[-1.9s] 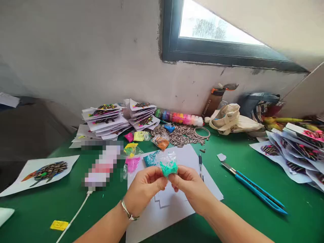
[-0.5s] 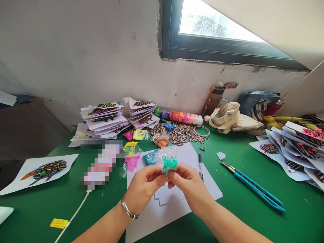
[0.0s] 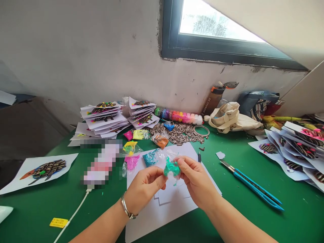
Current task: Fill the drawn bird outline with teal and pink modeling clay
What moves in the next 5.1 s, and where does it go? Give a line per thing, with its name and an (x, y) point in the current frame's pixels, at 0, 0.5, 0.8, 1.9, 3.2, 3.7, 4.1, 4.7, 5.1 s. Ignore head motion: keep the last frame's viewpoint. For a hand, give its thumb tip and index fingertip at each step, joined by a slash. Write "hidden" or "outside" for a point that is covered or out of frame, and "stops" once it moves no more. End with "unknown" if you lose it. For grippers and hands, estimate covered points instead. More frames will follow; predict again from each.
left hand: (170, 178)/(168, 183) (161, 167)/(158, 174) (159, 166)/(158, 173) (157, 164)/(156, 172) (157, 163)/(153, 181) (157, 163)/(153, 175) (162, 168)/(159, 179) (160, 166)/(158, 169) (155, 163)/(153, 180)
right hand: (180, 160)/(174, 164) (175, 165)/(172, 169) (170, 173)/(174, 175) (166, 177)/(168, 185) (166, 179)/(174, 186) (170, 175)/(171, 187) (170, 174)/(176, 183) (169, 178)/(169, 185) (164, 186)/(171, 193)

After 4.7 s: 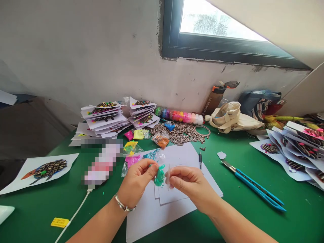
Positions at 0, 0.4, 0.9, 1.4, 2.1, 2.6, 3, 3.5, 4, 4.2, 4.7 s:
left hand: (161, 166)/(159, 169) (156, 163)/(154, 180) (155, 160)/(160, 168) (156, 158)/(162, 165) (163, 166)/(163, 178) (166, 168)/(165, 173) (161, 165)/(156, 181) (167, 173)/(164, 175) (165, 168)/(164, 175) (166, 169)/(165, 173) (167, 171)/(164, 182)
right hand: (170, 178)/(170, 185) (166, 186)/(172, 193) (170, 177)/(169, 188) (181, 162)/(178, 168) (175, 183)/(176, 190) (176, 172)/(185, 182) (168, 193)/(162, 170) (168, 188)/(163, 169) (169, 183)/(162, 171) (171, 177)/(163, 168) (168, 183)/(161, 183)

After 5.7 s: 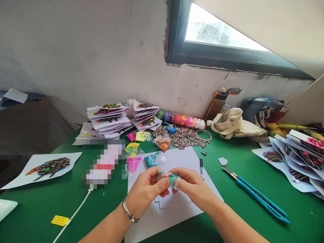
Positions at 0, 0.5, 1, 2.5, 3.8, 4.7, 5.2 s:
left hand: (171, 179)/(168, 181) (169, 176)/(165, 181) (169, 174)/(164, 182) (165, 170)/(161, 178) (163, 166)/(162, 174) (163, 167)/(164, 173) (154, 158)/(153, 161)
right hand: (173, 183)/(164, 178) (167, 188)/(167, 180) (167, 191)/(166, 187) (169, 187)/(164, 172) (174, 176)/(170, 168) (177, 175)/(170, 169) (185, 160)/(180, 158)

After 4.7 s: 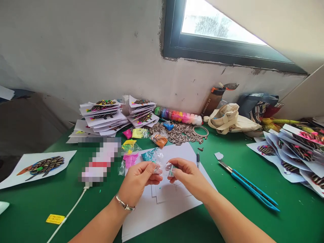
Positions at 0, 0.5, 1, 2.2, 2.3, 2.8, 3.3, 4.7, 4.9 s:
left hand: (159, 163)/(160, 169) (149, 155)/(149, 158) (149, 155)/(149, 159) (156, 162)/(156, 164) (158, 164)/(157, 163) (161, 166)/(161, 168) (159, 165)/(161, 170) (160, 168)/(152, 187) (166, 176)/(162, 183)
right hand: (173, 171)/(166, 165) (181, 155)/(176, 154) (179, 159)/(174, 151) (174, 166)/(171, 169) (174, 165)/(170, 163) (174, 166)/(171, 163) (171, 168)/(177, 176) (170, 171)/(178, 182) (171, 170)/(182, 182)

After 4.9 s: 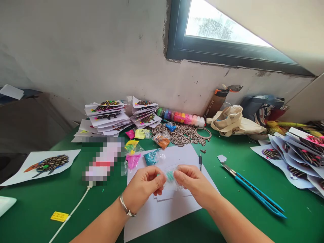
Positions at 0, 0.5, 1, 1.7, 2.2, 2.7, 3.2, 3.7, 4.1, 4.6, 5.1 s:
left hand: (169, 177)/(164, 184) (168, 172)/(166, 177) (155, 159)/(161, 177) (163, 166)/(161, 180) (168, 174)/(165, 185) (165, 169)/(163, 178) (171, 176)/(167, 189) (166, 169)/(160, 193) (173, 179)/(168, 181) (169, 175)/(166, 182) (165, 168)/(158, 190)
right hand: (174, 171)/(185, 184) (172, 172)/(175, 184) (174, 168)/(179, 181) (177, 166)/(178, 174) (177, 166)/(173, 167) (167, 174)/(162, 183) (168, 174)/(171, 187) (169, 172)/(173, 192) (171, 173)/(168, 172) (169, 174)/(170, 186) (170, 174)/(176, 192)

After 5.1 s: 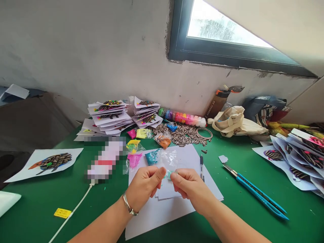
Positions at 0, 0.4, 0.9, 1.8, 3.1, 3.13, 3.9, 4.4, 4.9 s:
left hand: (166, 167)/(160, 188) (169, 173)/(167, 180) (165, 168)/(165, 181) (165, 169)/(163, 174) (162, 165)/(161, 170) (162, 166)/(161, 170) (164, 168)/(160, 172) (165, 168)/(162, 174) (165, 167)/(161, 168)
right hand: (171, 173)/(177, 191) (171, 177)/(169, 188) (173, 170)/(173, 177) (172, 175)/(177, 178) (175, 165)/(171, 174) (175, 166)/(171, 175) (173, 171)/(174, 180) (173, 171)/(174, 180) (176, 166)/(176, 174)

